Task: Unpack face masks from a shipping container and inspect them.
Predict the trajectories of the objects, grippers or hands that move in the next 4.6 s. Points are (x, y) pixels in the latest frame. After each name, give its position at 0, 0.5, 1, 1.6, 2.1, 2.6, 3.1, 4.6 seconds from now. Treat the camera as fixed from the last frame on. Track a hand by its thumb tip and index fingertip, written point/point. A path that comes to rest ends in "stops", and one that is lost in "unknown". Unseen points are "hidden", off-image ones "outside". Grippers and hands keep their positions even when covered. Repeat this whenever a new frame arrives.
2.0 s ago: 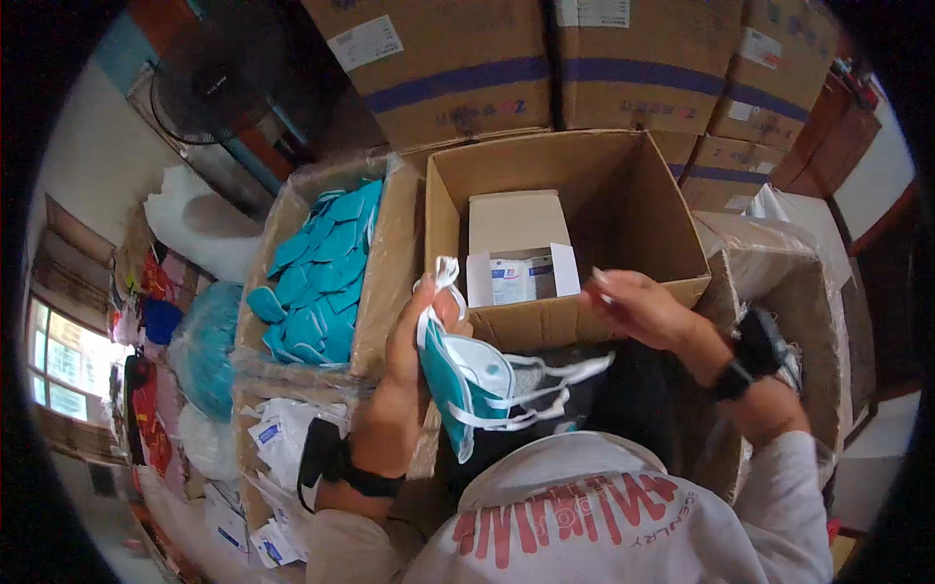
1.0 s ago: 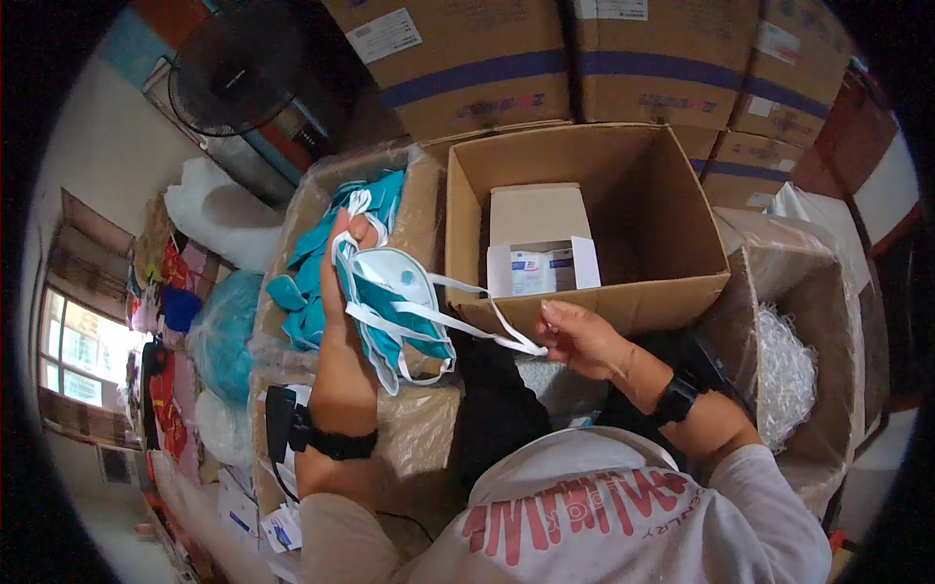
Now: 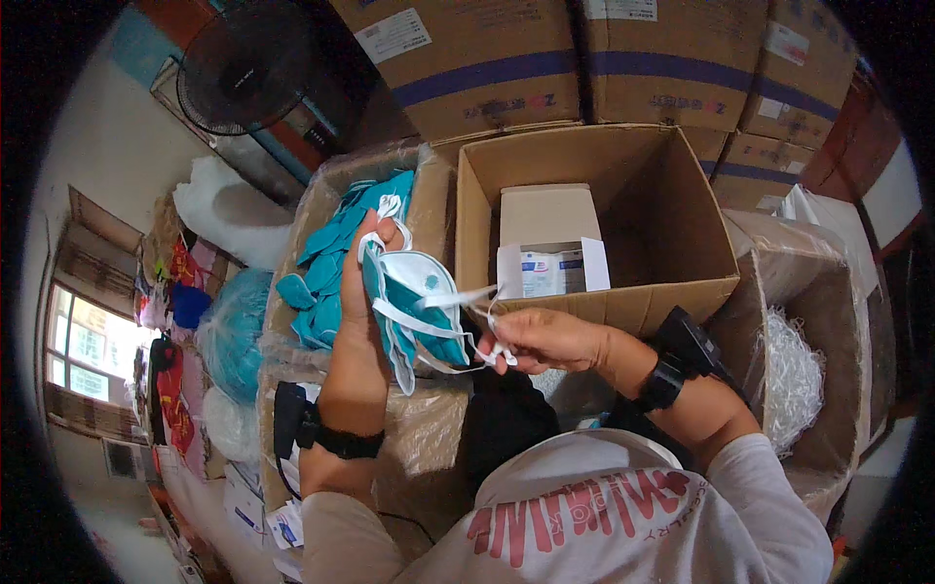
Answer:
teal face masks with white straps: (415, 307) (350, 325) (516, 425) (505, 444) (511, 449) (509, 436) (493, 425) (487, 295)
left hand: (369, 211)/(375, 241) (340, 262)/(335, 262) (527, 370)/(539, 376) (569, 464)/(565, 455) (572, 478)/(570, 463) (533, 391)/(533, 378) (526, 354)/(524, 367) (456, 226)/(456, 229)
right hand: (495, 328)/(485, 356) (539, 357)/(539, 362) (560, 363)/(563, 357) (596, 456)/(603, 457) (683, 469)/(692, 479) (609, 380)/(606, 388) (538, 347)/(523, 334) (464, 463)/(487, 451)

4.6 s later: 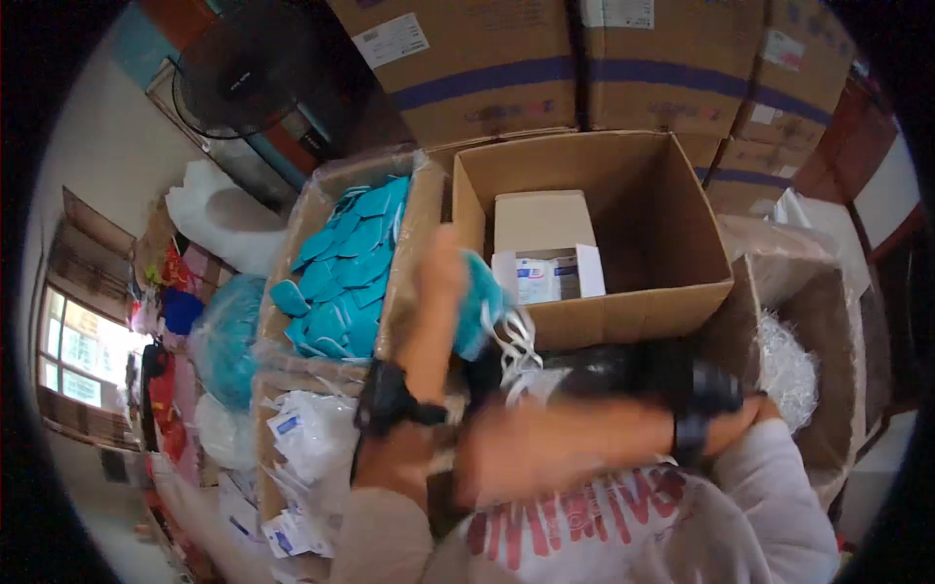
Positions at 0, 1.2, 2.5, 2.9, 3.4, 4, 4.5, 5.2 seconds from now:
teal face masks with white straps: (479, 304) (427, 311) hidden hidden hidden hidden hidden hidden
white printed plastic mask packets: hidden hidden (561, 314) (568, 310) (554, 282) (543, 277) (506, 352) (529, 406)
left hand: (445, 236)/(445, 240) (372, 282)/(383, 284) (485, 292)/(483, 285) (484, 289)/(483, 284) (487, 287)/(485, 285) (493, 283)/(497, 276) (437, 342)/(448, 332) (528, 373)/(530, 354)
right hand: (465, 471)/(487, 459) (433, 501)/(443, 474) (555, 295)/(560, 282) (556, 296)/(560, 281) (563, 282)/(564, 273) (615, 245)/(605, 233) (571, 347)/(568, 334) (554, 385)/(563, 372)

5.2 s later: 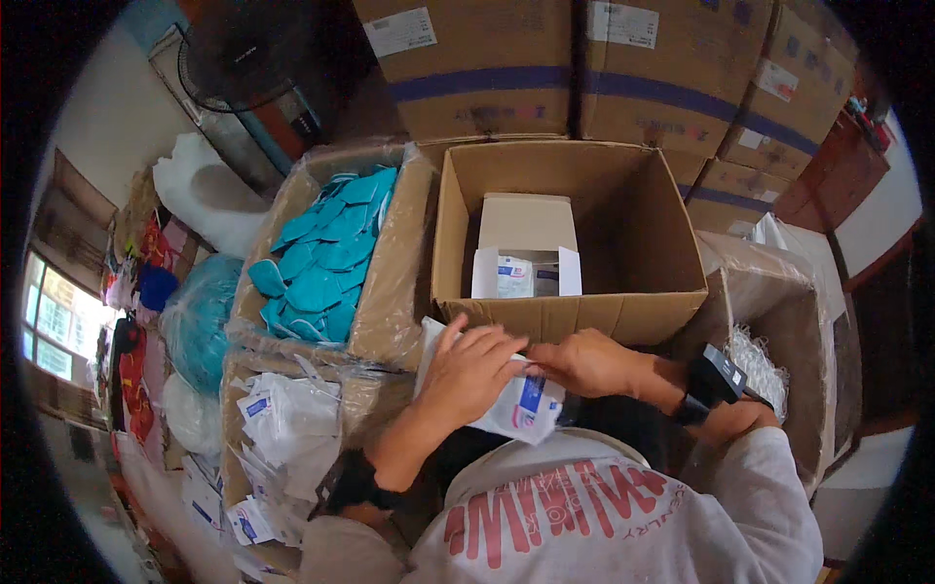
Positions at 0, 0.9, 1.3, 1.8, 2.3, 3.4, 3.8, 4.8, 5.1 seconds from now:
white printed plastic mask packets: (511, 394) (472, 390) (458, 368) (482, 328) (458, 327) (427, 379) (441, 389) (297, 426) (297, 409)
teal folded face mask: hidden (476, 365) (488, 361) (500, 301) (623, 333) (543, 395) (551, 407) (595, 349) (575, 368)
teal folded face mask: hidden hidden hidden hidden hidden hidden hidden (553, 233) (507, 266)
left hand: (513, 361)/(517, 343) (455, 332)/(458, 337) (441, 306)/(442, 311) (432, 299)/(437, 298) (402, 307)/(407, 300) (430, 336)/(429, 330) (442, 340)/(439, 337) (339, 422)/(339, 419) (308, 367)/(304, 357)
right hand: (538, 376)/(547, 364) (525, 412)/(532, 401) (550, 396)/(557, 368) (549, 294)/(542, 291) (607, 247)/(602, 263) (487, 375)/(474, 351) (484, 382)/(482, 377) (579, 264)/(578, 272) (541, 300)/(537, 306)

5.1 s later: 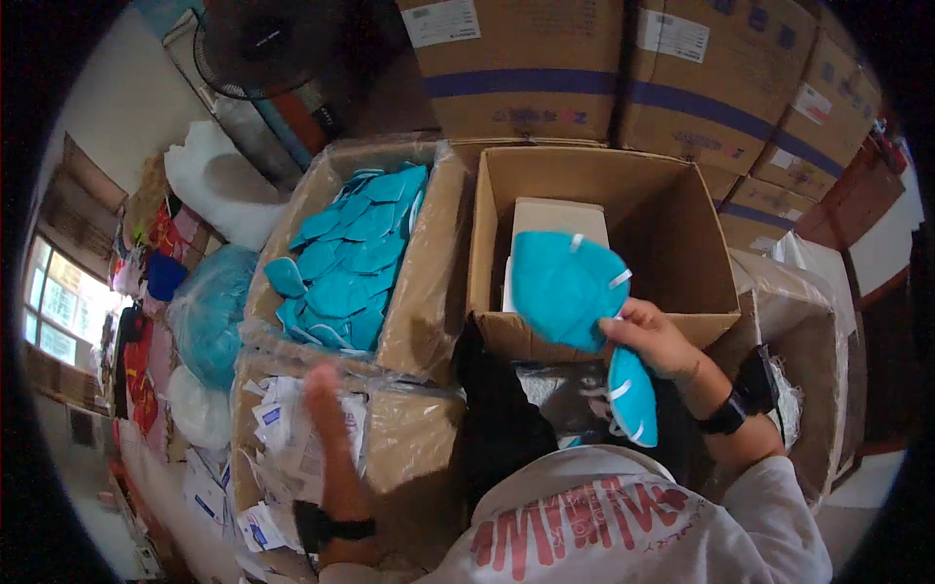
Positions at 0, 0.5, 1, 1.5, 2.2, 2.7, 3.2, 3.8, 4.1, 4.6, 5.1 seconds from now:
teal folded face mask: (633, 397) (657, 307) (566, 355) (551, 365) (565, 379) (567, 391) (489, 374) (480, 476) (502, 471) (521, 485) (533, 486)
teal folded face mask: (568, 288) (523, 340) (562, 344) (544, 356) (562, 374) (563, 390) (485, 371) (476, 476) (498, 471) (517, 484) (528, 486)
left hand: (334, 377)/(329, 366) (517, 337)/(516, 325) (530, 348)/(543, 328) (533, 351)/(535, 336) (552, 365)/(560, 359) (581, 312)/(572, 299) (505, 284)/(500, 302) (537, 457)/(523, 446) (503, 402)/(533, 404) (568, 444)/(568, 462) (560, 460)/(561, 472)
right hand: (604, 326)/(596, 331) (700, 298)/(677, 292) (612, 333)/(608, 326) (589, 376)/(588, 366) (590, 349)/(584, 350) (583, 346)/(587, 344) (635, 350)/(624, 366) (619, 361)/(608, 384) (604, 389)/(603, 407) (582, 457)/(579, 454) (730, 369)/(728, 387)

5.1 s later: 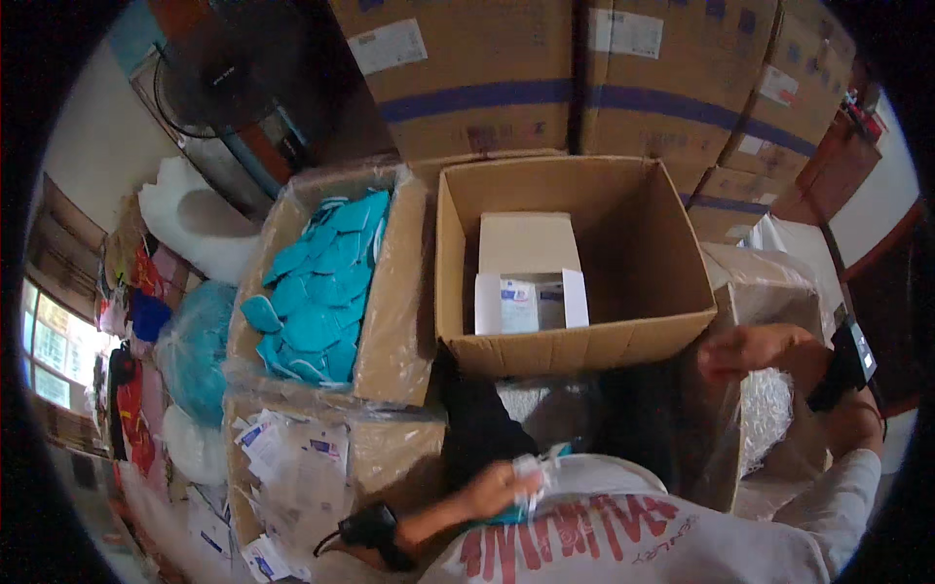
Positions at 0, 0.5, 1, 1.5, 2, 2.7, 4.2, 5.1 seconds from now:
teal folded face mask: (511, 505) (458, 399) (418, 380) (408, 401) (420, 407) (379, 392) (482, 438) (517, 464)
teal folded face mask: (507, 505) (433, 399) (387, 380) (371, 401) (375, 405) (374, 390) (479, 438) (513, 464)
left hand: (535, 478)/(539, 489) (424, 268)/(436, 318) (362, 232)/(376, 278) (353, 268)/(373, 309) (363, 278)/(383, 317) (359, 329)/(355, 331) (477, 372)/(479, 357) (519, 398)/(529, 403)
right hand: (701, 372)/(701, 389) (522, 329)/(496, 348) (535, 365)/(506, 413) (529, 343)/(508, 358) (470, 360)/(454, 384) (512, 377)/(516, 381) (529, 385)/(524, 374) (532, 412)/(535, 392)

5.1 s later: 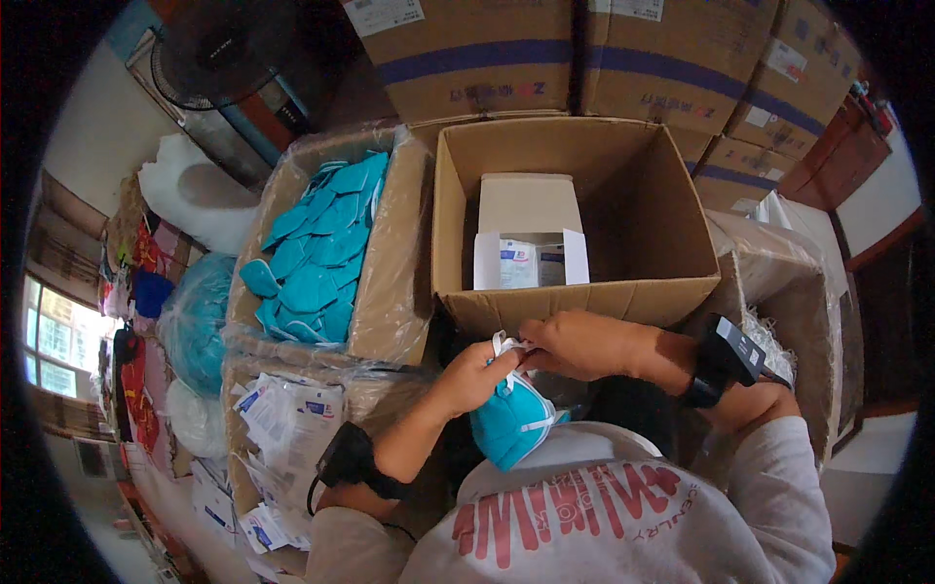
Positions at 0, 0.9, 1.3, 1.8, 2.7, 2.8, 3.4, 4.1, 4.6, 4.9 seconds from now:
teal folded face mask: (513, 423) (504, 468) (480, 465) (464, 407) (458, 325) (429, 305) (450, 313) (448, 316) (399, 286) (292, 272)
teal folded face mask: (508, 423) (498, 467) (476, 465) (462, 407) (454, 325) (425, 305) (447, 313) (444, 317) (396, 287) (290, 272)
left hand: (517, 353)/(528, 360) (538, 440)/(540, 440) (493, 440)/(492, 434) (497, 352)/(489, 344) (406, 257)/(408, 263) (381, 252)/(384, 256) (382, 247)/(408, 251) (421, 282)/(423, 291) (354, 263)/(368, 278) (254, 262)/(273, 275)
right hand: (529, 367)/(533, 348) (558, 444)/(583, 442) (661, 411)/(684, 428) (576, 357)/(572, 360) (425, 441)/(443, 430) (423, 466)/(439, 451) (471, 318)/(461, 307) (502, 291)/(510, 291) (433, 481)/(441, 473) (784, 293)/(783, 301)

